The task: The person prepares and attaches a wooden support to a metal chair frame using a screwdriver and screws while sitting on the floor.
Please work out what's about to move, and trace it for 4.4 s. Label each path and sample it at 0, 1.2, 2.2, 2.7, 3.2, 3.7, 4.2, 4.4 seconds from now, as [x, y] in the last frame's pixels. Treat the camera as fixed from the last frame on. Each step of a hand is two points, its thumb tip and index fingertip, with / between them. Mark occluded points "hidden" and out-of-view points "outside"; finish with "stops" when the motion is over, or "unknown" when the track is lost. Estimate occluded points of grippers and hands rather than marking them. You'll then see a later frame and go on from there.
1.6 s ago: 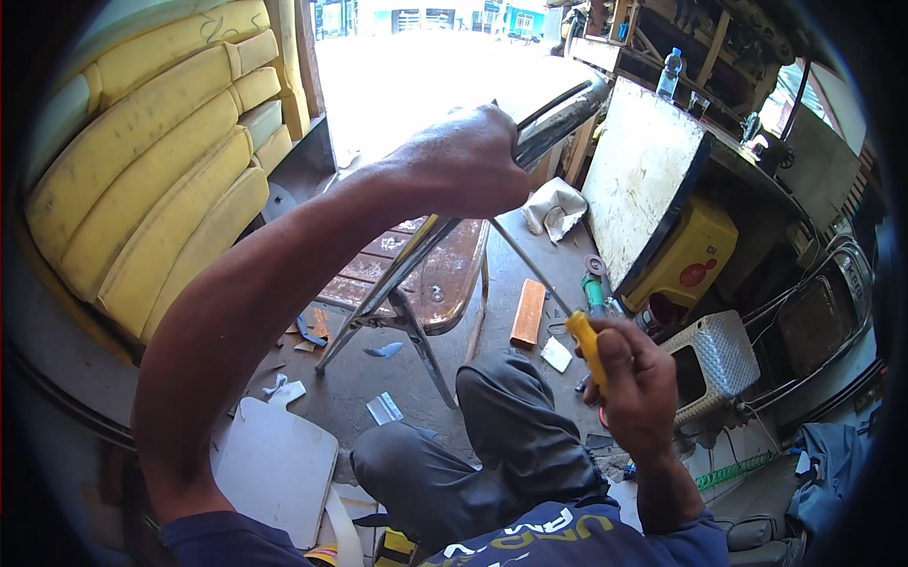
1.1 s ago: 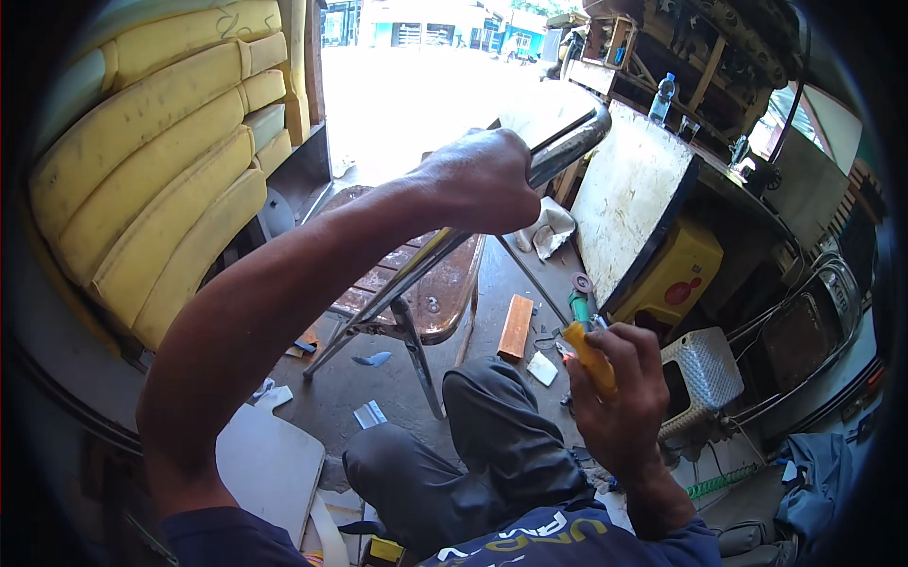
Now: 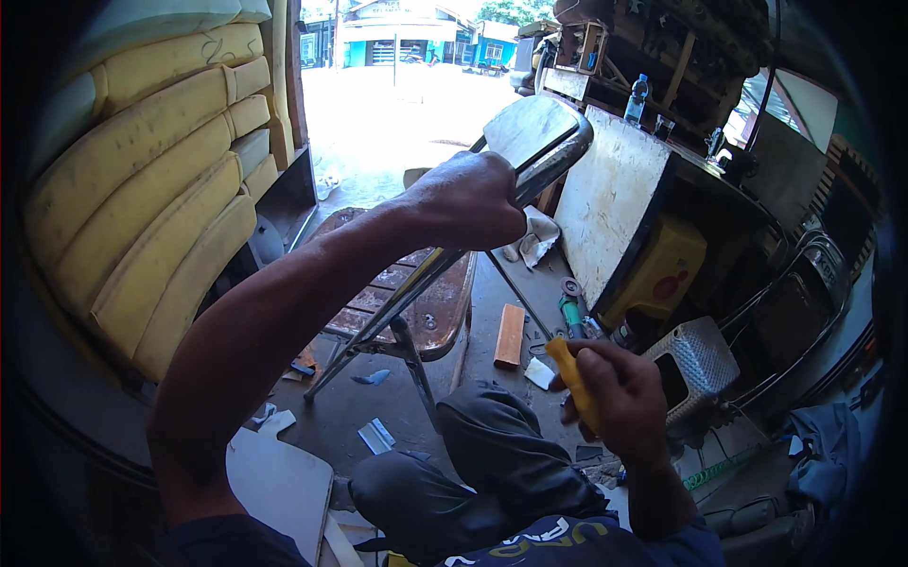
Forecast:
metal folding chair: [423, 276] [426, 275] [420, 239] [367, 255] [348, 279] [320, 281] [302, 284] [300, 287]
yellow-handled screwdriver: [556, 347] [553, 347] [617, 251] [471, 124] [445, 133] [472, 176] stops
curved plywood backrest panel: [525, 128] [535, 126] [439, 124] [321, 116] [287, 135] [285, 118] [300, 105] [297, 108]
left hand: [507, 229]/[486, 213] [507, 229]/[483, 216] [338, 263]/[348, 233] [104, 318]/[107, 279] [89, 337]/[93, 289] [168, 285]/[161, 234] [122, 271]/[165, 243] [121, 271]/[163, 243]
right hand: [575, 372]/[574, 347] [561, 384]/[570, 347] [589, 266]/[586, 257] [470, 132]/[440, 130] [445, 136]/[421, 134] [452, 169]/[469, 131] stops

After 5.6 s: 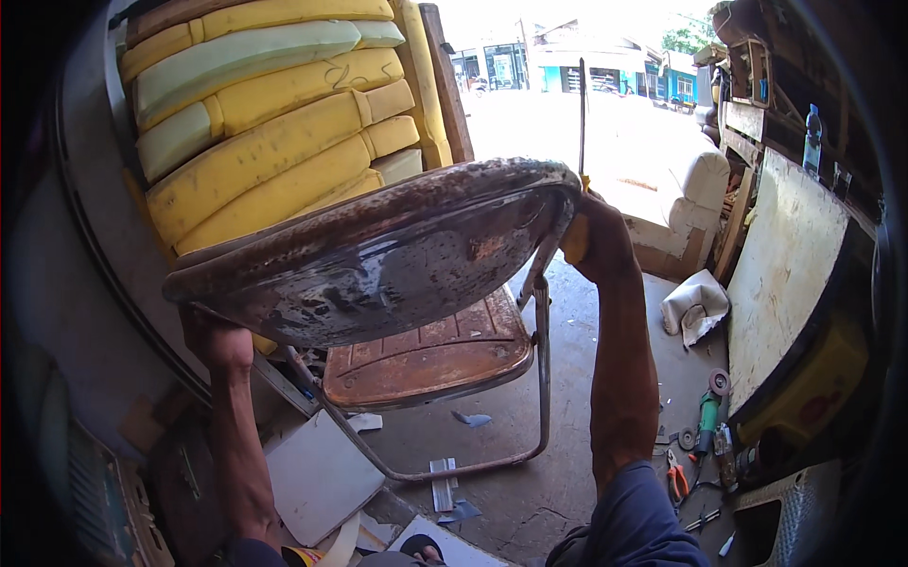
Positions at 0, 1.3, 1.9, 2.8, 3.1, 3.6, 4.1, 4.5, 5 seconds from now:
metal folding chair: [423, 329] [546, 304] [539, 309] [548, 306] [545, 312] [529, 311] [498, 296] [456, 271] [426, 336]
yellow-handled screwdriver: [583, 184] [561, 210] [566, 217] [559, 231] [558, 240] [578, 230] [566, 271] [557, 274] [558, 333]
curved plywood backrest panel: hidden [502, 187] hidden hidden hidden [475, 247] [379, 250] [335, 277] [304, 358]
left hand: [179, 297]/[193, 260] [549, 208]/[461, 203] [547, 200]/[448, 212] [560, 262]/[493, 218] [480, 277]/[474, 250] [424, 285]/[429, 267] [391, 362]/[416, 321] [520, 366]/[436, 363] [518, 405]/[453, 426]
right hand: [565, 197]/[544, 186] [543, 232]/[520, 232] [543, 238]/[516, 233] [540, 258]/[499, 228] [540, 267]/[502, 235] [568, 227]/[527, 218] [551, 268]/[524, 279] [531, 277]/[512, 294] [533, 321]/[533, 332]

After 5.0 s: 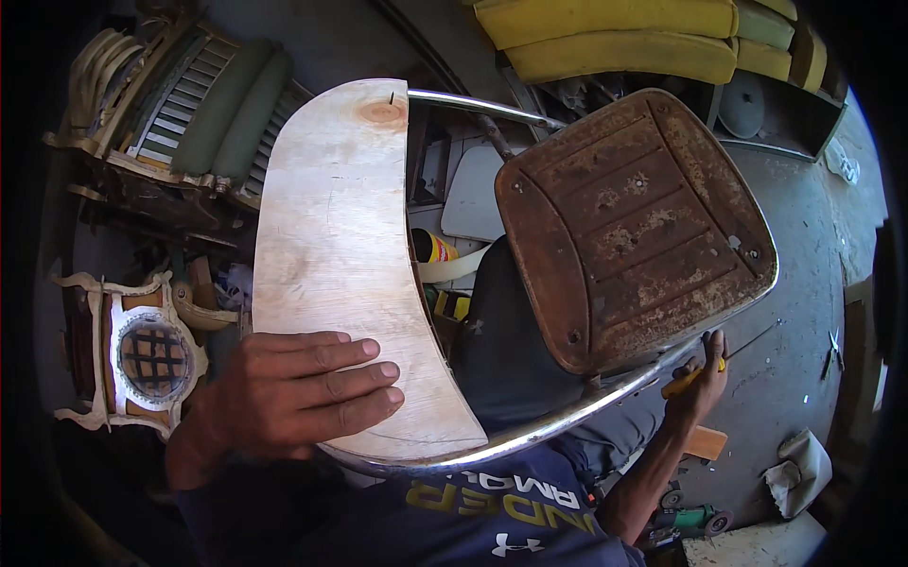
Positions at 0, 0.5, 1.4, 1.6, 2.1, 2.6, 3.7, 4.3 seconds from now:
metal folding chair: [589, 248] [601, 251] [716, 260] [711, 273] [660, 297] [668, 303] [658, 296] [656, 297]
yellow-handled screwdriver: [717, 366] [747, 303] [758, 389] [724, 408] [662, 425] [592, 422] [599, 406] [607, 409]
curved plywood backrest panel: [345, 269] [345, 324] [564, 297] [562, 294] [551, 290] [555, 292] [552, 284] [557, 290]
left hand: [359, 451]/[389, 394] [378, 466]/[410, 438] [558, 391]/[587, 387] [557, 395]/[581, 391] [547, 392]/[567, 387] [546, 388]/[568, 387] [540, 383]/[578, 374] [560, 389]/[582, 375]
right hand: [718, 331]/[718, 329] [721, 282]/[719, 293] [751, 362]/[766, 356] [721, 382]/[737, 379] [665, 435]/[685, 395] [586, 409]/[605, 404] stops

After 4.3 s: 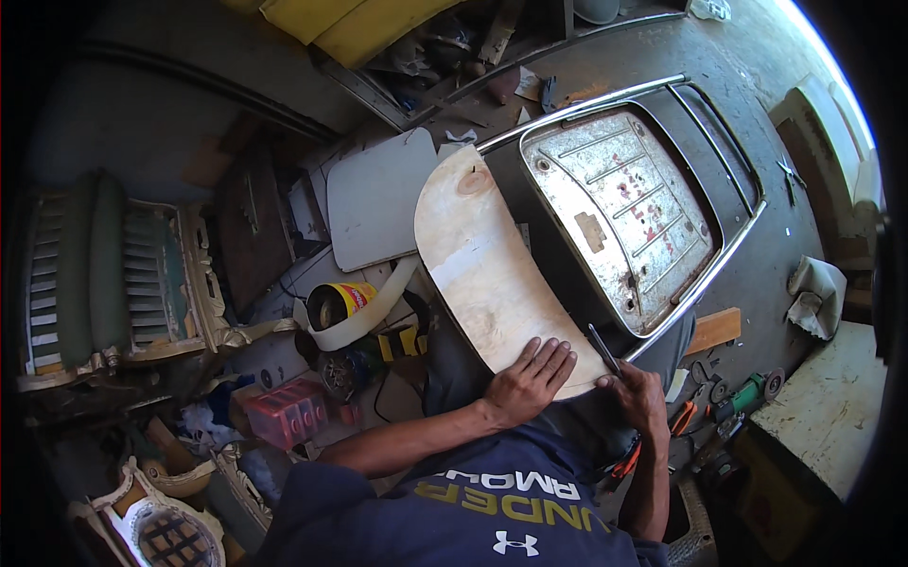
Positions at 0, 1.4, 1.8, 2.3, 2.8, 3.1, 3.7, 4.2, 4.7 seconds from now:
metal folding chair: [603, 227] [677, 185] [602, 168] [584, 143] [597, 171] [597, 179] [590, 168] [596, 188] [541, 227]
yellow-handled screwdriver: [617, 371] [662, 411] [642, 413] [661, 430] [707, 363] [706, 382] [636, 486] [656, 453] [619, 377]
left hand: [555, 381]/[570, 354] [522, 325]/[537, 298] [469, 325]/[477, 284] [421, 311]/[422, 272] [453, 318]/[458, 273] [450, 314]/[459, 268] [427, 286]/[434, 234] [450, 309]/[453, 257] [485, 318]/[490, 310]
right hand: [601, 380]/[607, 365] [655, 388]/[648, 384] [635, 397]/[630, 396] [658, 420]/[658, 417] [705, 352]/[712, 351] [706, 369]/[705, 370] [649, 473]/[646, 473] [657, 439]/[661, 440] [568, 377]/[563, 361]

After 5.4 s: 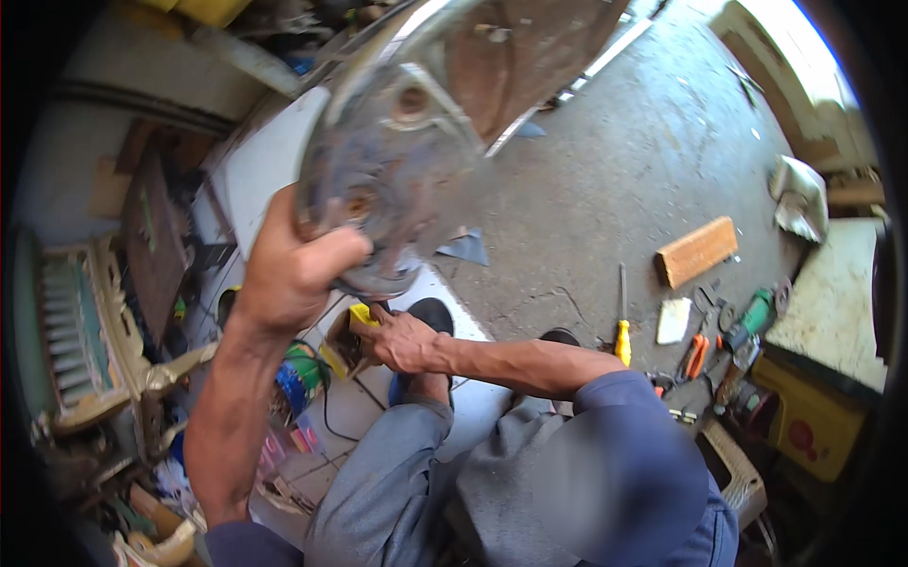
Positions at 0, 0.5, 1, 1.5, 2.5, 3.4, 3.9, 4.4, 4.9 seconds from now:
metal folding chair: [482, 71] [516, 67] [530, 60] [526, 65] [537, 60] [539, 44] [556, 37] [571, 40] [592, 47]
curved plywood backrest panel: hidden hidden hidden hidden hidden hidden [420, 115] [463, 137] [410, 209]
small yellow cardboard screw box: [352, 337] [627, 289] [635, 290] [651, 295] [545, 385] stops
dark screw: hidden hidden hidden hidden hidden [457, 140] [476, 144] [507, 167] [534, 189]
left hand: [360, 241]/[375, 203] [335, 250]/[343, 177] [344, 253]/[351, 181] [332, 251]/[342, 176] [368, 255]/[381, 206] [382, 260]/[395, 185] [403, 263]/[422, 202] [438, 278]/[453, 205] [453, 282]/[470, 213]
right hand: [383, 355]/[376, 351] [597, 318]/[599, 306] [602, 282]/[598, 274] [596, 278]/[595, 279] [608, 271]/[610, 269] [485, 185]/[497, 152] [501, 180]/[508, 150] [527, 211]/[526, 175] [544, 215]/[558, 205]

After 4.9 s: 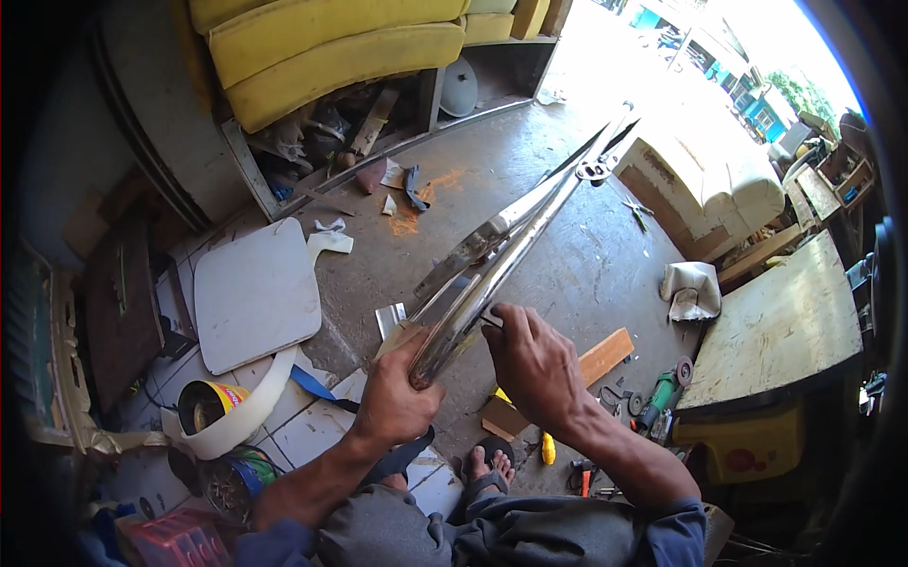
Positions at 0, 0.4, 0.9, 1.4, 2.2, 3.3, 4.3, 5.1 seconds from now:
metal folding chair: [522, 234] [519, 235] [505, 221] [497, 226] [496, 218] [501, 220] [491, 212] [491, 209]
yellow-handled screwdriver: [548, 444] [548, 444] [548, 444] [548, 444] [604, 379] [601, 334] [589, 343] [582, 339]
curved plywood backrest panel: [404, 333] [406, 341] [441, 278] hidden hidden hidden hidden hidden
dark screw: [487, 320] [476, 311] [464, 299] [452, 288] [440, 289] [471, 291] [462, 287] [459, 286]
left hand: [434, 381]/[443, 337] [437, 382]/[446, 335] [426, 372]/[437, 330] [403, 359]/[417, 325] [392, 366]/[402, 320] [395, 359]/[407, 320] [402, 360]/[415, 320] [407, 349]/[424, 311]
right hand: [493, 335]/[500, 329] [492, 320]/[494, 317] [487, 326]/[487, 303] [542, 366]/[549, 354] [624, 417]/[636, 388] [633, 357]/[635, 339] [612, 360]/[621, 342] [609, 358]/[611, 324]

